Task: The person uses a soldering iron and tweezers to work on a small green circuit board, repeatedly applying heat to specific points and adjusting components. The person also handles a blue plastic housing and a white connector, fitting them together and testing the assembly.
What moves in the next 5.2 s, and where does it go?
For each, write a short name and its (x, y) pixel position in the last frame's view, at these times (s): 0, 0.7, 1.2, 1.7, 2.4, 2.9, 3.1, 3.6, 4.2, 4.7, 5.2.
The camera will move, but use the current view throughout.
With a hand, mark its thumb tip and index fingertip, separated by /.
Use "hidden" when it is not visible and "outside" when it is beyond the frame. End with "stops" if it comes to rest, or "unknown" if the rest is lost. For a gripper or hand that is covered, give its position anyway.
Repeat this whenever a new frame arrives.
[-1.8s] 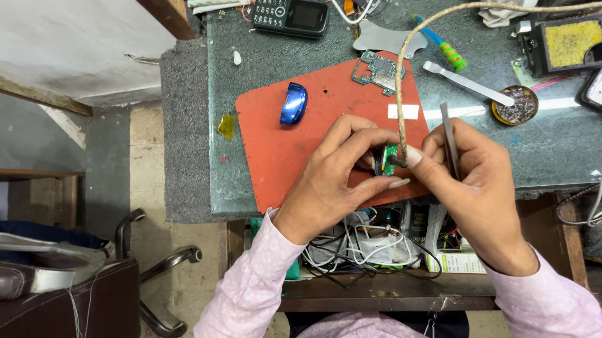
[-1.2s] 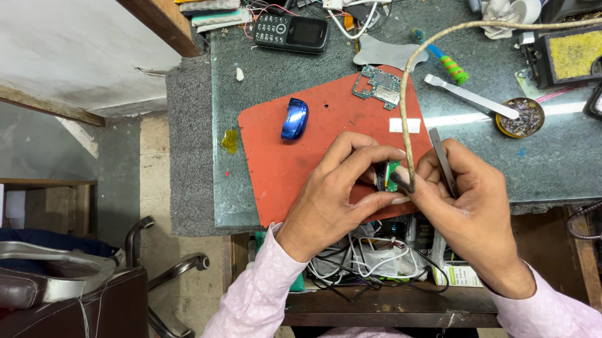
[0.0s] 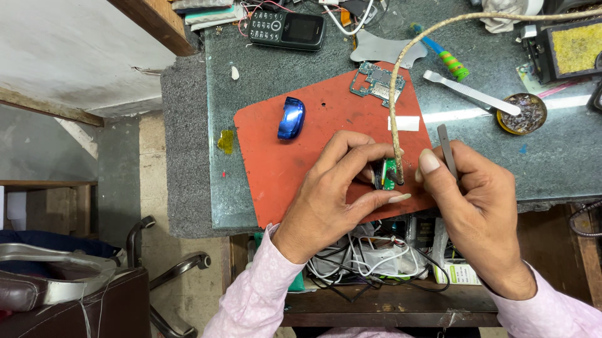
earbud charging case with green circuit board and blue lid: (386, 175) (387, 174) (385, 175) (386, 176) (384, 175) (384, 173) (384, 173) (380, 171) (385, 148) stops
metal tweezers: (450, 161) (442, 164) (441, 164) (442, 164) (462, 154) (525, 135) (494, 145) (496, 148) (479, 167) (479, 161) (474, 155)
beige charging cable with black plug: (431, 28) (437, 25) (439, 25) (443, 22) (432, 25) (421, 35) (418, 36) (411, 41) (404, 13) (421, 16) (425, 23)
left hand: (396, 198)/(394, 153) (397, 200)/(399, 153) (395, 202)/(397, 153) (396, 203)/(398, 153) (398, 203)/(397, 155) (397, 199)/(393, 153) (397, 198)/(390, 154) (395, 194)/(386, 150) (379, 168)/(379, 119) (370, 160)/(372, 115) (372, 165)/(374, 118)
right hand: (426, 162)/(418, 175) (404, 174)/(417, 177) (407, 176)/(418, 177) (408, 178)/(418, 177) (442, 161)/(434, 173) (554, 130)/(495, 139) (486, 147)/(494, 142) (486, 148)/(500, 142) (455, 169)/(457, 158) (460, 164)/(469, 164) (450, 157)/(458, 153)

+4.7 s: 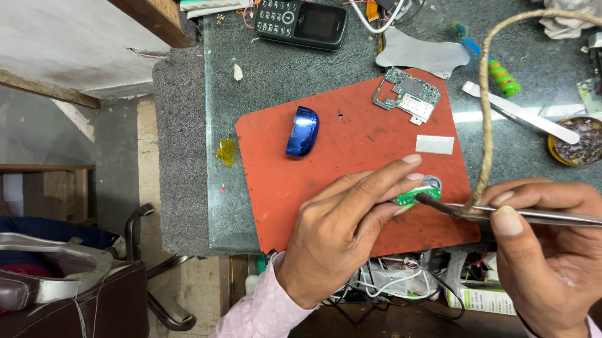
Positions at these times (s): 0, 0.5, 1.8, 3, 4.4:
earbud charging case with green circuit board and blue lid: (418, 192) (416, 194) (415, 198) (408, 214) (411, 226)
metal tweezers: (531, 215) (526, 208) (529, 214) (546, 239) (533, 261)
beige charging cable with black plug: (491, 38) (495, 48) (491, 47) (455, 52) (482, 74)
left hand: (398, 205)/(408, 159) (399, 211)/(410, 162) (398, 212)/(409, 168) (409, 231)/(419, 180) (421, 252)/(420, 203)
right hand: (506, 214)/(517, 215) (494, 206)/(505, 200) (491, 210)/(503, 207) (500, 228)/(497, 219) (475, 241)/(489, 226)

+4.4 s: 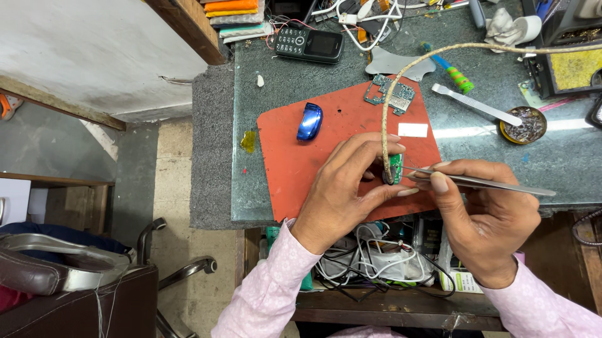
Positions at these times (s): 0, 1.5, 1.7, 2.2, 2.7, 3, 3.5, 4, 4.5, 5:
metal tweezers: (480, 183) (477, 182) (475, 181) (486, 182) (480, 183) (487, 182) (479, 184) (473, 188) (469, 193) (464, 202)
beige charging cable with black plug: (427, 54) (426, 62) (425, 62) (424, 64) (423, 65) (420, 65) (420, 64) (422, 65) (421, 66) (428, 65)
right hand: (440, 175)/(449, 165) (434, 177)/(446, 164) (432, 176)/(447, 164) (445, 174)/(462, 165) (441, 178)/(458, 168) (450, 174)/(464, 164) (439, 178)/(454, 170) (434, 181)/(448, 172) (427, 187)/(449, 173) (421, 189)/(437, 180)

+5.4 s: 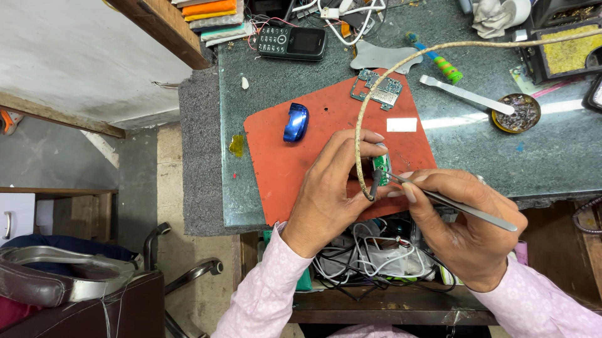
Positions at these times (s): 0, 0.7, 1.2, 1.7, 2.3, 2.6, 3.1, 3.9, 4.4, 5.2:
metal tweezers: (451, 202) (453, 199) (452, 198) (458, 195) (457, 200) (455, 200) (457, 199) (458, 197) (455, 195) (460, 183)
beige charging cable with black plug: (410, 56) (414, 56) (415, 54) (434, 46) (431, 47) (432, 48) (432, 49) (433, 49) (433, 48) (467, 36)
right hand: (406, 186)/(424, 177) (408, 183)/(424, 175) (407, 183)/(425, 174) (413, 184)/(425, 172) (411, 186)/(429, 176) (410, 188)/(427, 177) (411, 188)/(426, 176) (412, 186)/(424, 177) (411, 184)/(423, 175) (418, 178)/(430, 170)

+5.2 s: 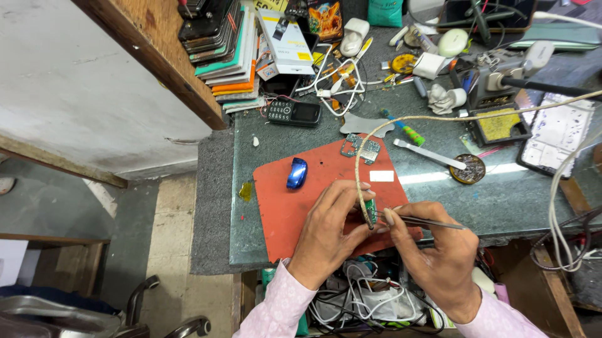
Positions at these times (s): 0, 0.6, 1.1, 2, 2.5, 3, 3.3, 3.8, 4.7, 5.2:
earbud charging case with green circuit board and blue lid: (370, 211) (369, 213) (373, 209) (372, 208) (369, 208) (368, 208) (366, 209) (365, 208) (365, 208) (362, 202)
metal tweezers: (421, 221) (418, 222) (419, 216) (420, 217) (419, 217) (418, 218) (417, 218) (415, 217) (415, 215) (414, 191)
beige charging cable with black plug: (414, 117) (429, 120) (558, 95) (502, 110) (420, 116) (414, 115) (412, 117) (409, 117) (413, 116) (387, 111)
left hand: (373, 228)/(368, 196) (371, 228)/(368, 197) (382, 222)/(372, 193) (379, 223)/(370, 193) (373, 225)/(368, 192) (373, 225)/(367, 193) (374, 226)/(366, 194) (374, 224)/(363, 196) (378, 227)/(363, 197) (361, 224)/(355, 184)
right hand: (390, 218)/(398, 211) (388, 219)/(397, 211) (394, 215)/(398, 207) (391, 214)/(399, 208) (389, 213)/(398, 207) (387, 214)/(396, 208) (386, 214)/(396, 209) (384, 214)/(394, 209) (391, 213)/(399, 208) (399, 193)/(386, 198)

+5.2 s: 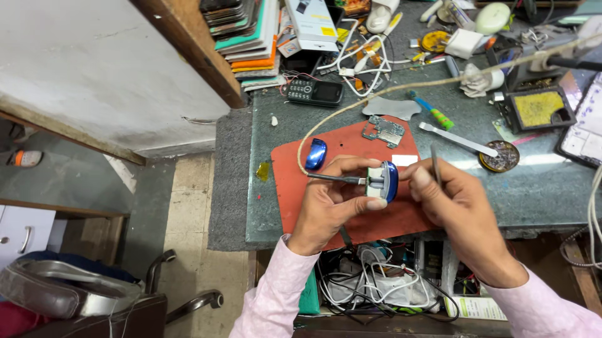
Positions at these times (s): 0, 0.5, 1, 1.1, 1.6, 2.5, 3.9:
earbud charging case with green circuit board and blue lid: (381, 182) (391, 216) (388, 249) (387, 250) (387, 211) (392, 206) (384, 198)
metal tweezers: (436, 174) (441, 208) (450, 227) (450, 228) (482, 211) (463, 213) (468, 210)
beige charging cable with black plug: (414, 85) (428, 103) (413, 126) (413, 120) (413, 116) (422, 115) (411, 104)
left hand: (380, 204)/(375, 164) (378, 241)/(381, 200) (357, 273)/(379, 237) (356, 272)/(379, 237) (370, 237)/(378, 194) (386, 233)/(389, 191) (365, 206)/(371, 173)
right hand: (421, 175)/(406, 180) (411, 223)/(397, 203) (410, 255)/(390, 237) (409, 256)/(389, 237) (421, 222)/(420, 195) (411, 215)/(411, 193) (433, 180)/(437, 176)

